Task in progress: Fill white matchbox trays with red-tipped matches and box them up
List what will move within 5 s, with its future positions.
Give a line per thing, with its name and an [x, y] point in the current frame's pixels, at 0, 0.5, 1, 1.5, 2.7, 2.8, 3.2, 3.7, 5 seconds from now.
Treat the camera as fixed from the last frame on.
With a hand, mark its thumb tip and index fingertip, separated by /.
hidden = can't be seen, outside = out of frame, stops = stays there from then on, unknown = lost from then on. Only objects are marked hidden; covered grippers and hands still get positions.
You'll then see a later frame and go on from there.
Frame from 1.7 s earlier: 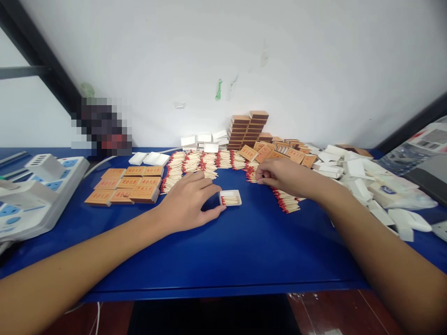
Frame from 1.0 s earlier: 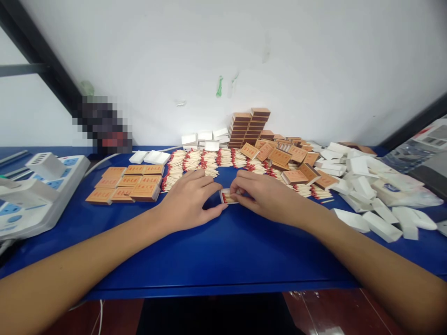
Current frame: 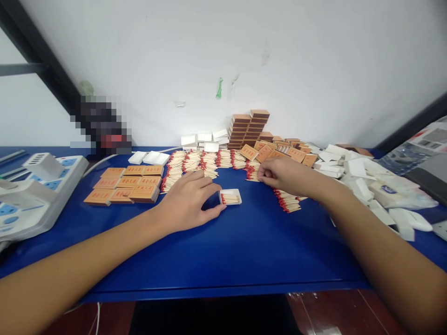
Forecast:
right hand: [262, 179]/[265, 182] [254, 181]/[259, 185] [253, 179]/[257, 184] [251, 181]/[257, 186] [258, 176]/[259, 181] [263, 176]/[264, 181] [260, 179]/[260, 182] [254, 182]/[258, 186] [255, 177]/[258, 182]

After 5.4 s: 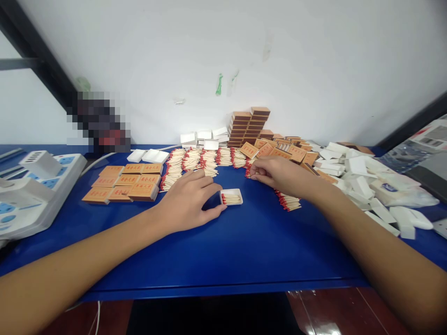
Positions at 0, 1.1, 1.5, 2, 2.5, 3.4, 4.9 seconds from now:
right hand: [251, 175]/[255, 180] [239, 183]/[241, 186] [259, 173]/[261, 178] [255, 173]/[255, 178] [255, 180]/[257, 182] [254, 179]/[259, 180] [257, 173]/[261, 177]

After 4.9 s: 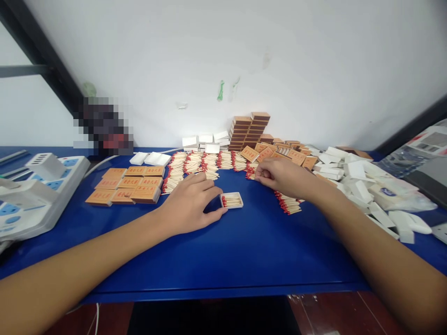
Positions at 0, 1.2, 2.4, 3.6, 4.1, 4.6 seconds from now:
right hand: [258, 176]/[262, 181] [250, 181]/[256, 186] [257, 177]/[259, 182] [254, 178]/[257, 183] [231, 200]/[235, 203] [256, 176]/[259, 180]

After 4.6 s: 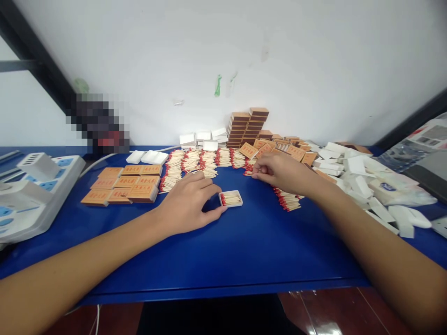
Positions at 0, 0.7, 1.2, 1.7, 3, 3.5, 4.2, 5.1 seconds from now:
right hand: [255, 173]/[258, 178] [250, 174]/[251, 178] [248, 176]/[253, 180] [230, 197]/[235, 201] [254, 176]/[259, 179] [255, 180]/[257, 181] [249, 179]/[255, 184] [232, 198]/[236, 201]

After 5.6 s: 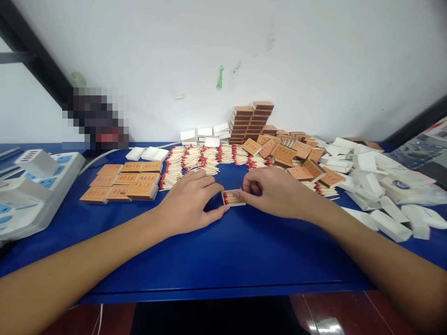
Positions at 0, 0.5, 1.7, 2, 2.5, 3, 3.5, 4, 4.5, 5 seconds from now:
red-tipped match: hidden hidden [256, 176] [243, 181] hidden hidden hidden hidden hidden hidden
red-tipped match: hidden hidden hidden hidden hidden [255, 171] [246, 176] [240, 195] stops
right hand: [237, 193]/[252, 198] [259, 173]/[268, 178] [255, 173]/[262, 177] [242, 181]/[251, 186] [254, 169]/[263, 176] [259, 171]/[258, 175] [248, 175]/[255, 181] [246, 176]/[251, 181] [261, 173]/[264, 176] [256, 173]/[261, 179]

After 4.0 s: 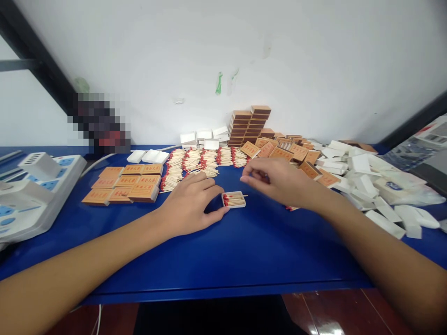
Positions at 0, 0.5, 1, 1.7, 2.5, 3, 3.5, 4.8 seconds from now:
red-tipped match: hidden hidden [252, 176] [238, 190] [235, 191] [235, 193] [234, 195] hidden
right hand: [244, 178]/[250, 183] [260, 175]/[263, 178] [254, 175]/[260, 180] [244, 192]/[251, 197] [238, 195]/[244, 199] [237, 196]/[243, 199] [237, 195]/[243, 199] [246, 183]/[251, 188]

